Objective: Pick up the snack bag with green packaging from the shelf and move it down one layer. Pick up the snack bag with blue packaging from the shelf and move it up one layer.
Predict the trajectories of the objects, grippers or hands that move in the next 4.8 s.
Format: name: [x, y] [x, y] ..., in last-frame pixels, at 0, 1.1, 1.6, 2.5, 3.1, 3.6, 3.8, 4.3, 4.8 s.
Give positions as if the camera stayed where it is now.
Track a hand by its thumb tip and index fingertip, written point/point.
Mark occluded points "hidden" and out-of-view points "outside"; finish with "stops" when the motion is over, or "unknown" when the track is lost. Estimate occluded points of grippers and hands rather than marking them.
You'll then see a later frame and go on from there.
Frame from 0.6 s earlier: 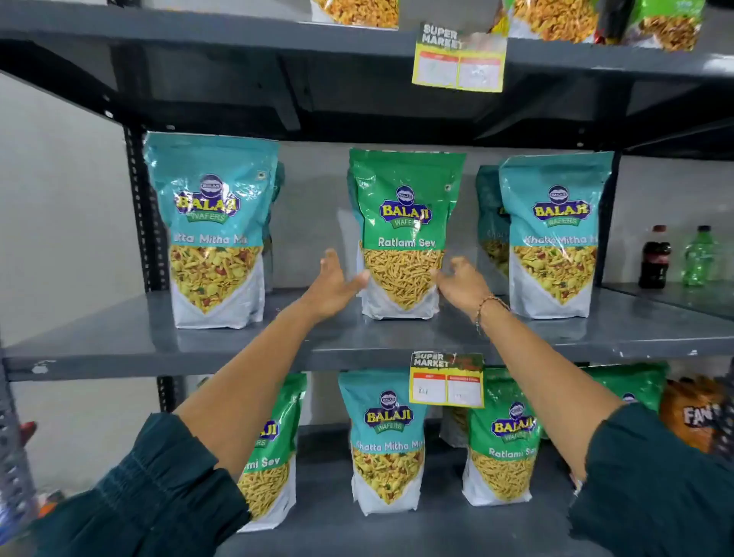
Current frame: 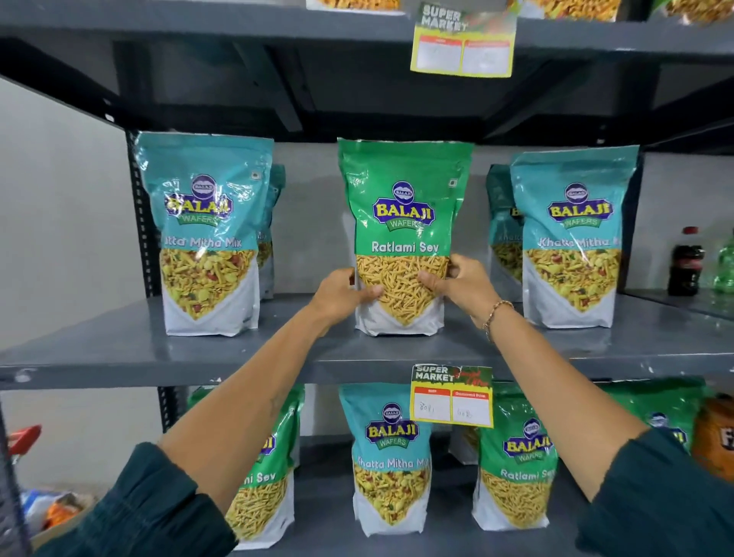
green Balaji Ratlami Sev snack bag: [403, 237] [321, 474] [278, 508] [284, 486] [285, 494] stops
blue Balaji Khatta Mitha snack bag: [390, 457] [390, 457] [390, 457] [390, 457] [390, 457] [412, 450] [435, 476] outside [485, 409]
left hand: [388, 289]/[379, 285] outside/[260, 552] outside outside [400, 491]/[343, 481] [381, 512]/[373, 490] [398, 534]/[391, 514] outside [409, 486]/[385, 439]
right hand: [417, 278]/[426, 265] outside/[365, 526] outside/[310, 540] outside/[338, 537] [408, 497]/[435, 471] [419, 514]/[438, 498] [439, 547]/[459, 525] outside [501, 491]/[522, 462]

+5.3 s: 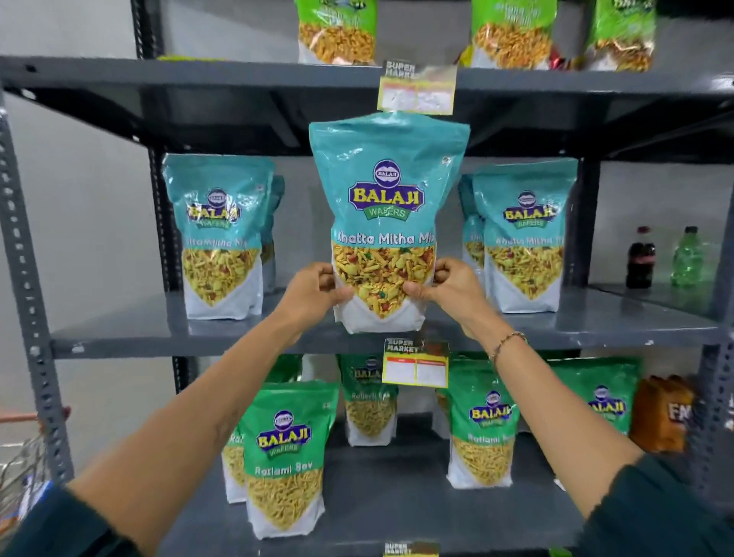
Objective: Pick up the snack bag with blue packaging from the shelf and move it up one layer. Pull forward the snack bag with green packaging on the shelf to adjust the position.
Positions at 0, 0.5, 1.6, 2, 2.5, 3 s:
green Balaji Ratlami Sev snack bag: [284, 457] [284, 457] [284, 457] [284, 457] [284, 457] [340, 421]
blue Balaji Khatta Mitha snack bag: [385, 224] [393, 232] [390, 239] stops
left hand: [352, 290]/[345, 276] [369, 282]/[367, 275] [348, 274]/[353, 269] [284, 428]/[294, 436] [266, 500]/[242, 474] [320, 484]/[304, 473]
right hand: [401, 286]/[420, 276] [405, 278]/[420, 268] [433, 267]/[433, 258] [344, 442]/[339, 444] [314, 499]/[329, 479] [352, 482]/[360, 460]

